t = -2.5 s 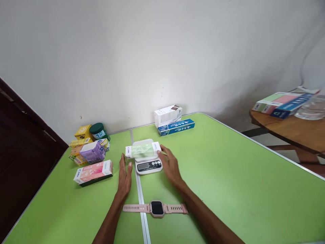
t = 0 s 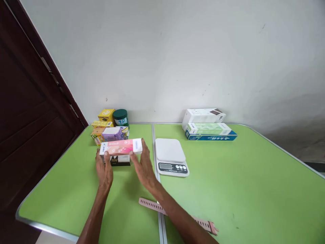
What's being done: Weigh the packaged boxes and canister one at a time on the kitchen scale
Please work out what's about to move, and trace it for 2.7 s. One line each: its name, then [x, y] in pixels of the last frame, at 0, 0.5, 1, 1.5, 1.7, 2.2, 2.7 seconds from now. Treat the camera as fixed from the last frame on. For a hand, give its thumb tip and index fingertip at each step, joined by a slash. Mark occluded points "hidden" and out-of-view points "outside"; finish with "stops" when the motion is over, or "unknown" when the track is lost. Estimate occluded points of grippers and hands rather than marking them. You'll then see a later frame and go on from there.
pink and white box: [121, 147] [171, 147] [171, 149] [171, 149] [175, 148] [218, 122] [216, 123]
left hand: [105, 152]/[104, 148] [157, 151]/[150, 144] [144, 149]/[141, 145] [155, 157]/[148, 146] [164, 157]/[154, 145] [211, 128]/[193, 119] [201, 148]/[187, 133]
right hand: [130, 152]/[141, 140] [187, 147]/[187, 142] [201, 150]/[192, 147] [199, 154]/[189, 149] [198, 153]/[191, 146] [246, 120]/[232, 123] [233, 137]/[234, 131]

